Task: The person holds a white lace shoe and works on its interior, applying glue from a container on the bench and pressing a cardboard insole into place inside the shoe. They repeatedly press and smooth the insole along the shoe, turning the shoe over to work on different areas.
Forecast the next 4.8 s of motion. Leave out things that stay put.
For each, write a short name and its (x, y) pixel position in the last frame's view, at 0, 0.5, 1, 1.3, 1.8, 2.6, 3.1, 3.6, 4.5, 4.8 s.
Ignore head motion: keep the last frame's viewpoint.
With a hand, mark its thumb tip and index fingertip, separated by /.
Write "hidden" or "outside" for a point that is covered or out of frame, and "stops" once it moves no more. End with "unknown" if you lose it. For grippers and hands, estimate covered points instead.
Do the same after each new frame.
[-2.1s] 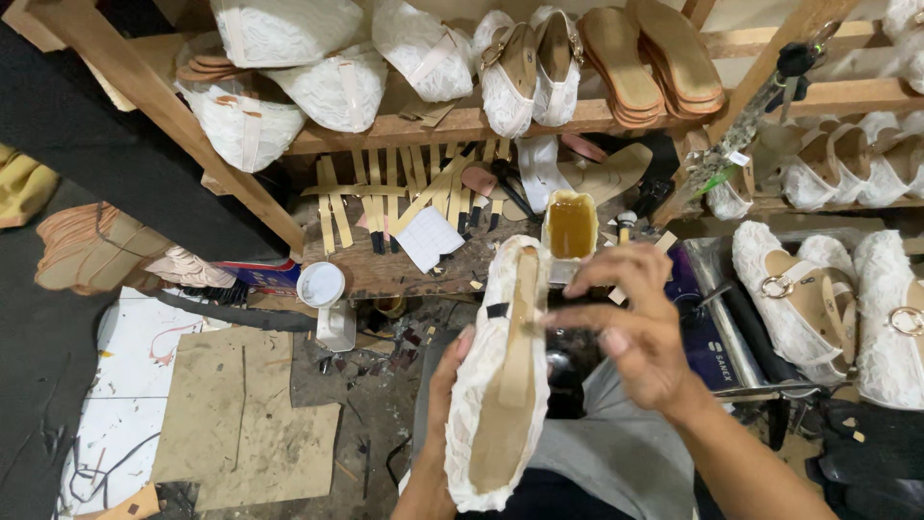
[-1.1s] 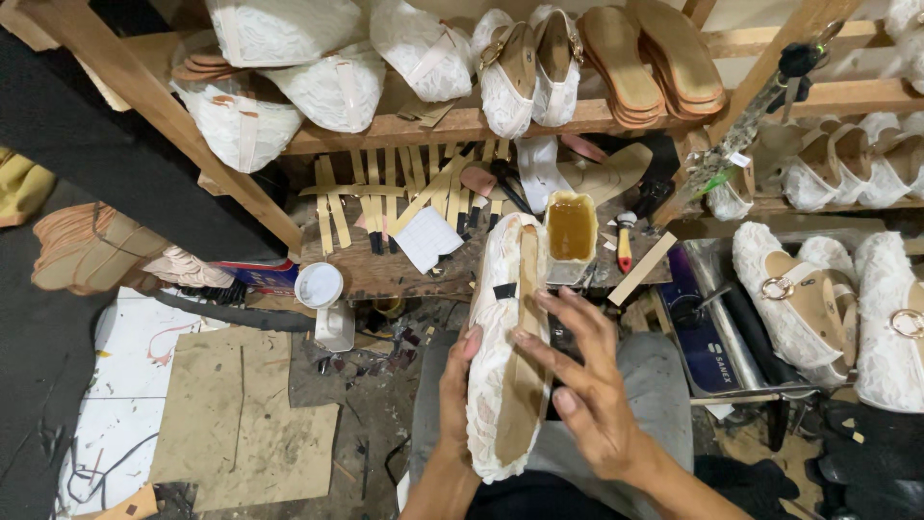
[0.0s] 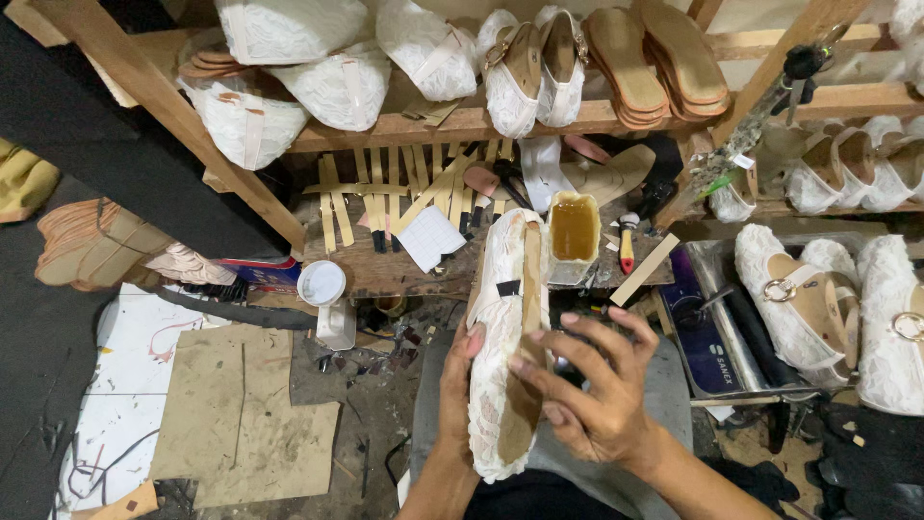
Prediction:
left hand: (474, 335)/(494, 300) (476, 337)/(494, 301) (474, 338)/(490, 301) (475, 334)/(492, 300) (479, 339)/(492, 299) (468, 333)/(495, 306) (453, 353)/(467, 304) (475, 357)/(465, 286) (477, 351)/(476, 284) (481, 348)/(484, 288)
right hand: (540, 408)/(511, 364) (536, 418)/(512, 377) (536, 425)/(512, 389) (536, 427)/(510, 391) (548, 395)/(516, 366) (564, 381)/(534, 355) (596, 261)/(578, 243) (568, 383)/(520, 341) (554, 409)/(515, 365) (554, 432)/(519, 381)

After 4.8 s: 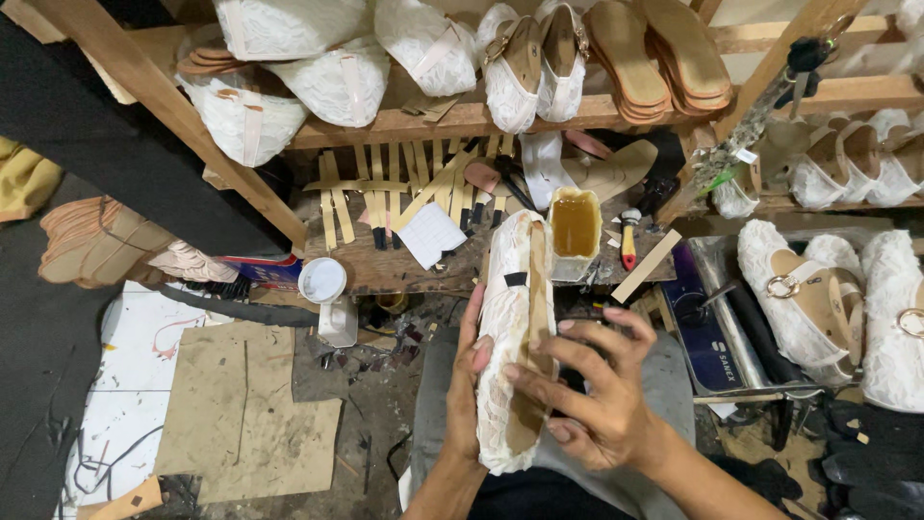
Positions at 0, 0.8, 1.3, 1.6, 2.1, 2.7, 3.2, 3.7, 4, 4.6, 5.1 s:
white lace shoe with cardboard insole: (514, 342) (517, 345) (516, 347) (515, 346) (515, 346) (516, 348) (522, 352) (548, 333) (520, 334) (508, 335) (520, 330)
left hand: (481, 345)/(484, 285) (485, 343)/(491, 284) (484, 342)/(491, 285) (484, 341)/(490, 283) (488, 345)/(491, 281) (488, 348)/(489, 285) (484, 347)/(501, 292) (569, 397)/(502, 298) (553, 394)/(475, 308) (550, 386)/(484, 329) (551, 380)/(503, 331)
right hand: (554, 429)/(519, 378) (543, 444)/(513, 398) (542, 452)/(511, 408) (544, 463)/(506, 423) (541, 428)/(514, 394) (548, 395)/(520, 366) (617, 297)/(631, 235) (614, 292)/(618, 255) (599, 282)/(594, 248) (597, 250)/(581, 239) (586, 388)/(533, 336)

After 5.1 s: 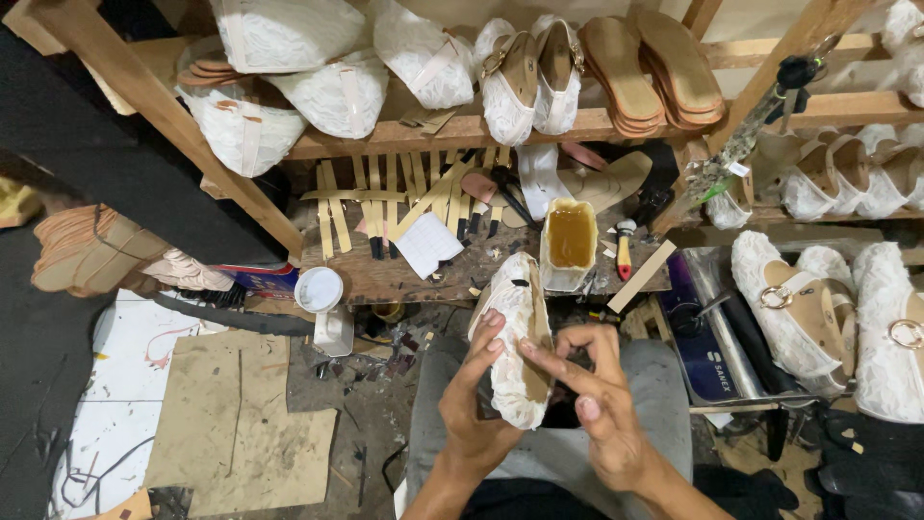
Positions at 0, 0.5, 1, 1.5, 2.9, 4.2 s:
right hand: (583, 399)/(530, 346) (594, 402)/(537, 367) (583, 407)/(532, 375) (598, 264)/(579, 235) (600, 395)/(545, 359) (579, 412)/(532, 377)

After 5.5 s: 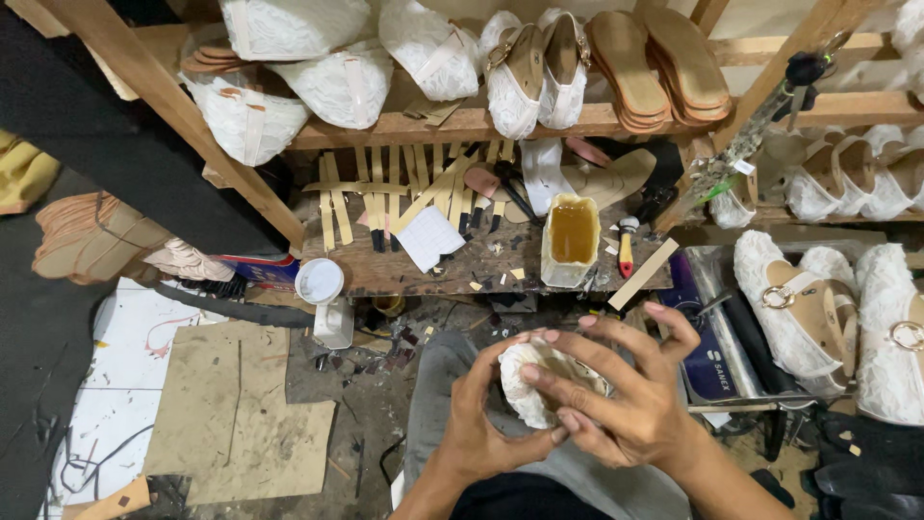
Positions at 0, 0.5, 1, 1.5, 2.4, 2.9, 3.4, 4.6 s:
white lace shoe with cardboard insole: (546, 381) (543, 385) (539, 388) (526, 412) (529, 367) (535, 378) (532, 387) (532, 409)
left hand: (563, 427)/(525, 336) (564, 431)/(531, 337) (555, 431)/(523, 331) (482, 410)/(509, 330) (552, 424)/(506, 335) (549, 430)/(512, 330) (540, 430)/(512, 325) (522, 407)/(509, 320)
right hand: (566, 409)/(536, 368) (577, 415)/(544, 376) (583, 412)/(543, 380) (595, 263)/(569, 237) (620, 393)/(541, 359) (593, 386)/(546, 347) (573, 407)/(535, 356) (561, 390)/(526, 348)

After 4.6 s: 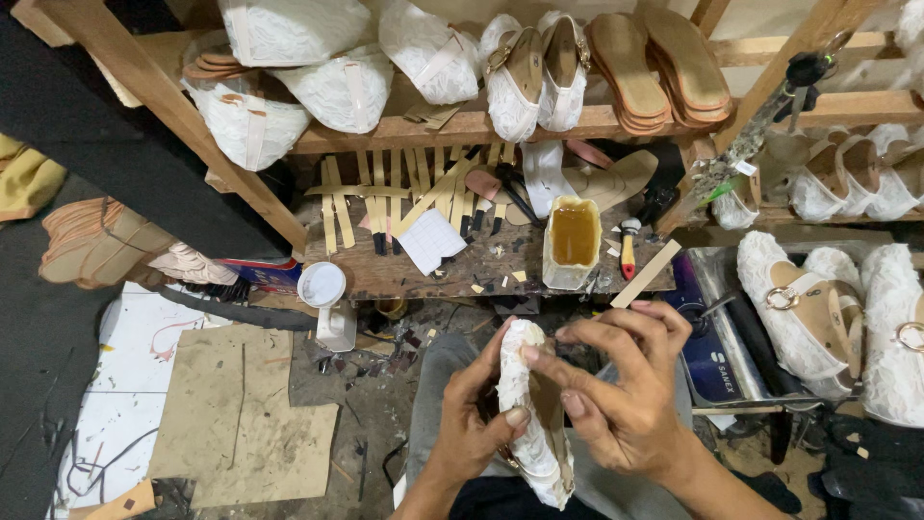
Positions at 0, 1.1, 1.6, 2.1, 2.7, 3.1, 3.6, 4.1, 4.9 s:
left hand: (523, 410)/(511, 323) (479, 361)/(500, 306) (493, 364)/(510, 313) (502, 360)/(514, 310) (492, 364)/(513, 307) (506, 361)/(516, 309) (513, 367)/(521, 312) (503, 365)/(519, 312) (467, 371)/(515, 315)
right hand: (561, 393)/(527, 351) (609, 265)/(582, 245) (580, 373)/(534, 328) (573, 367)/(532, 324) (553, 395)/(533, 350) (566, 389)/(540, 351) (567, 377)/(543, 340) (579, 378)/(544, 344) (577, 460)/(542, 392)

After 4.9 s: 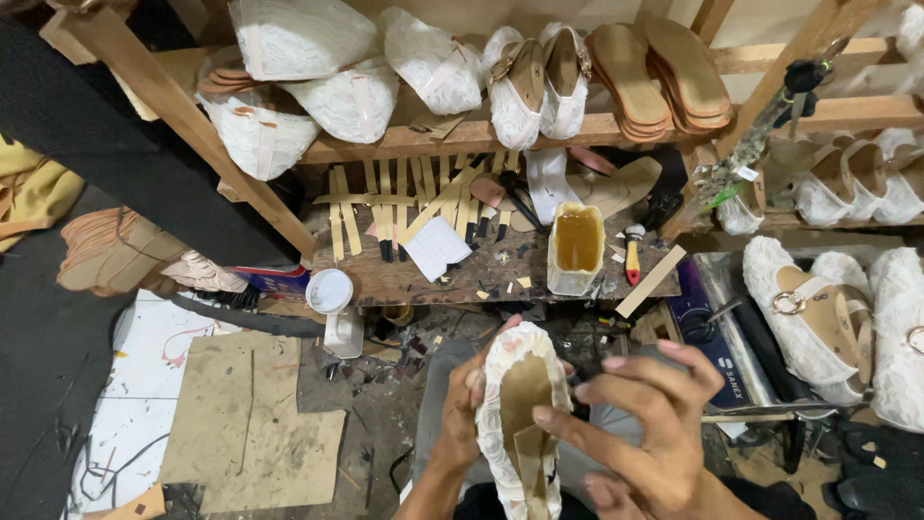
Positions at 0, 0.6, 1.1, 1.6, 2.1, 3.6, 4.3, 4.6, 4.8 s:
white lace shoe with cardboard insole: (521, 422) (508, 379) (497, 403) (511, 405) (529, 410) (527, 415) stops
left hand: (472, 376)/(519, 320) (410, 329)/(455, 289) (448, 372)/(462, 343) (484, 385)/(482, 337) (513, 401)/(508, 339) (503, 390)/(509, 335) (501, 384)/(508, 336) stops
right hand: (580, 463)/(546, 396) (668, 487)/(668, 380) (610, 279)/(587, 253) (609, 287)/(590, 282) (585, 396)/(534, 323) (576, 410)/(539, 358) (571, 429)/(536, 377) (569, 439)/(536, 391) (567, 441)/(535, 399)

